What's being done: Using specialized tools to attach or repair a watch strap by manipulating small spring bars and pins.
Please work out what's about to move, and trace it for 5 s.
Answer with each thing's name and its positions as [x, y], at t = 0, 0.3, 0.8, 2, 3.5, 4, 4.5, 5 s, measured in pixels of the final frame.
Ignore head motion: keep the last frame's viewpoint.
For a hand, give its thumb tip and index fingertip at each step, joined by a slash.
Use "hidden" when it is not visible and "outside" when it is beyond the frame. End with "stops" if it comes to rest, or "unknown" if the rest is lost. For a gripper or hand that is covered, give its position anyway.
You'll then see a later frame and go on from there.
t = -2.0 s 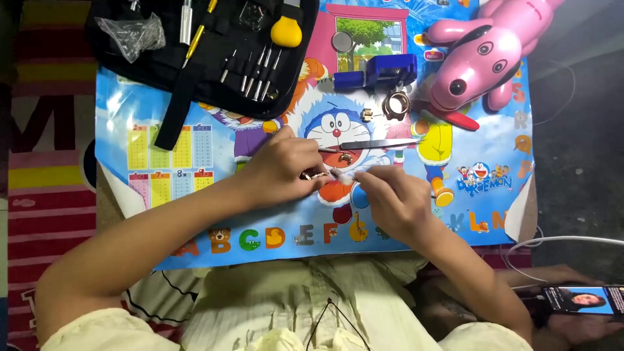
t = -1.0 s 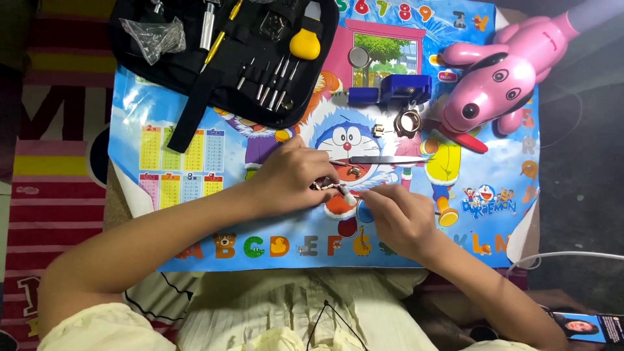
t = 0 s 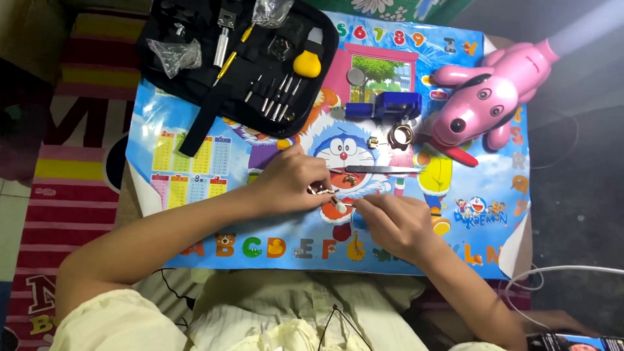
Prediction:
small watchmaker's hammer: [341, 205] [353, 205] [344, 200] [343, 194] [350, 194] [346, 190] [351, 188] [344, 190]
right hand: [364, 203]/[352, 203] [378, 204]/[363, 200] [364, 200]/[354, 201] [362, 196]/[351, 192] [380, 198]/[357, 189] [378, 197]/[354, 187] [373, 196]/[356, 187] [373, 195]/[352, 186]

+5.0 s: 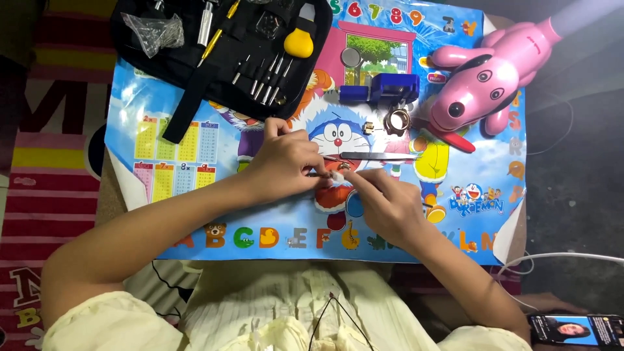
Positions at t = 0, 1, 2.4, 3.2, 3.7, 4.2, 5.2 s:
small watchmaker's hammer: [337, 176] [337, 181] [359, 165] [379, 174] stops
metal link watch strap: [315, 173] [314, 173] [315, 179] [314, 180] [312, 172] [313, 173] [327, 165]
left hand: [329, 178]/[320, 174] [329, 177]/[318, 175] [328, 190]/[323, 176] [317, 188]/[322, 177] [317, 182]/[313, 170] [322, 184]/[322, 176] [332, 172]/[323, 166]
right hand: [367, 182]/[346, 172] [368, 186]/[343, 177] [379, 170]/[376, 161] [280, 319]/[250, 315] [293, 111]/[268, 112] [456, 55]/outside [429, 70]/[429, 23]

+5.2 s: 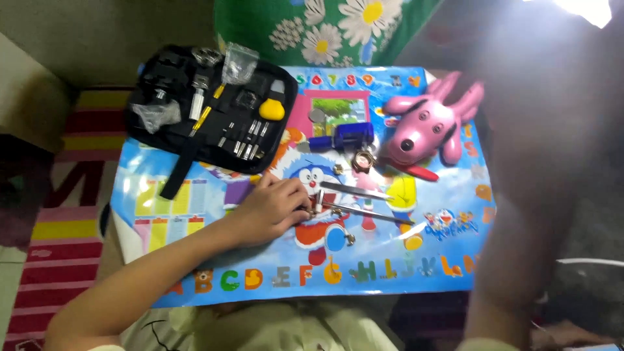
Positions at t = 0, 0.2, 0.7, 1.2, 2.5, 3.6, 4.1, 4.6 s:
small watchmaker's hammer: [357, 212] [357, 212] [330, 206] [333, 206] [334, 203] [318, 217] stops
metal link watch strap: [306, 210] [305, 218] [300, 219] [303, 210] [301, 207] [296, 214] stops
left hand: [310, 215]/[303, 211] [309, 225]/[306, 218] [309, 229]/[308, 219] [303, 216]/[301, 210] [301, 212]/[302, 203] [306, 219]/[301, 220] stops
right hand: [360, 123]/[350, 91] [353, 146]/[341, 135] [340, 216]/[340, 205] [348, 196]/[346, 189] [343, 201]/[344, 200] [330, 223]/[313, 213] [330, 223]/[313, 213] [333, 220]/[327, 221]

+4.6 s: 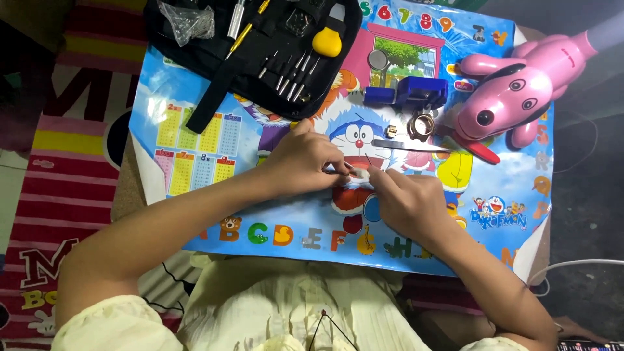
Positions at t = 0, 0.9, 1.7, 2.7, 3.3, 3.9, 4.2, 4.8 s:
small watchmaker's hammer: [361, 175] [366, 175] [367, 179] [384, 148] [364, 169] [363, 174] stops
right hand: [376, 181]/[370, 181] [376, 178]/[369, 177] [379, 180]/[370, 176] [399, 158]/[391, 148] [379, 176]/[374, 170] [382, 178]/[371, 170] [374, 180]/[366, 173] [378, 181]/[362, 169]

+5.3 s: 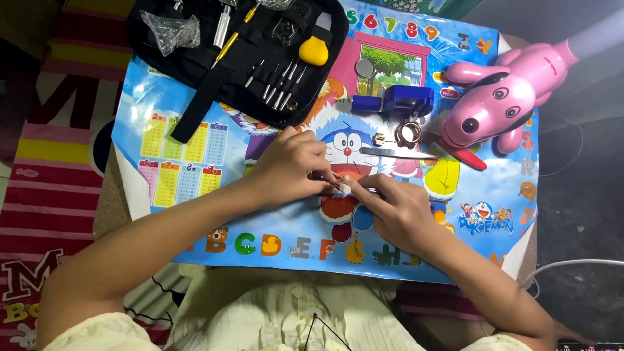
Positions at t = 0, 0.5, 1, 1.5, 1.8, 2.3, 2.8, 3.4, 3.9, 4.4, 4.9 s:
small watchmaker's hammer: [345, 188] [358, 189] [350, 180] [351, 179] [351, 180] [358, 189] [355, 183] [348, 186] [371, 181] [381, 198] [381, 198]
metal link watch strap: [322, 178] [322, 179] [323, 176] [318, 176] [318, 174] [324, 184] [322, 184] [322, 183] [325, 182] [337, 194] [338, 196]
left hand: [338, 190]/[326, 181] [338, 192]/[327, 181] [340, 188]/[328, 183] [340, 192]/[336, 183] [342, 187]/[339, 180] [336, 191]/[332, 186] [336, 191]/[330, 190] [337, 193]/[331, 190] [336, 193]/[333, 188] [338, 195]/[335, 192] [341, 203]/[338, 196]
right hand: [371, 193]/[352, 183] [377, 192]/[356, 180] [374, 190]/[356, 183] [371, 185]/[359, 175] [365, 187]/[357, 177] [369, 192]/[361, 188] [369, 194]/[358, 185] [373, 200]/[355, 187] [386, 184]/[382, 179] [347, 205]/[343, 195] [345, 199]/[347, 194]

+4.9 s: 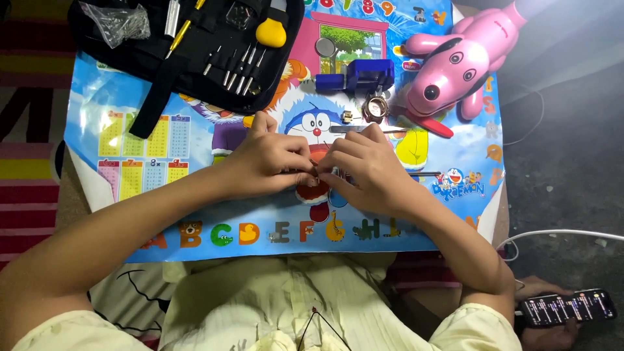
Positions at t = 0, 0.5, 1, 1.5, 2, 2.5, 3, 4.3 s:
metal link watch strap: [313, 174] [318, 178] [309, 197] [295, 151] [296, 153] [267, 120] [255, 102] [260, 95]
left hand: [317, 179]/[313, 174] [313, 188]/[313, 184] [325, 206]/[322, 204] [308, 159]/[304, 159] [310, 161]/[304, 162] [285, 118]/[290, 121] [264, 93]/[275, 98] [255, 88]/[258, 86]
right hand: [321, 175]/[322, 170] [321, 186]/[331, 188] [357, 151]/[357, 154] [349, 146]/[352, 143] [347, 138]/[345, 135] [361, 126]/[363, 127] [365, 166]/[372, 145] [394, 120]/[393, 129]

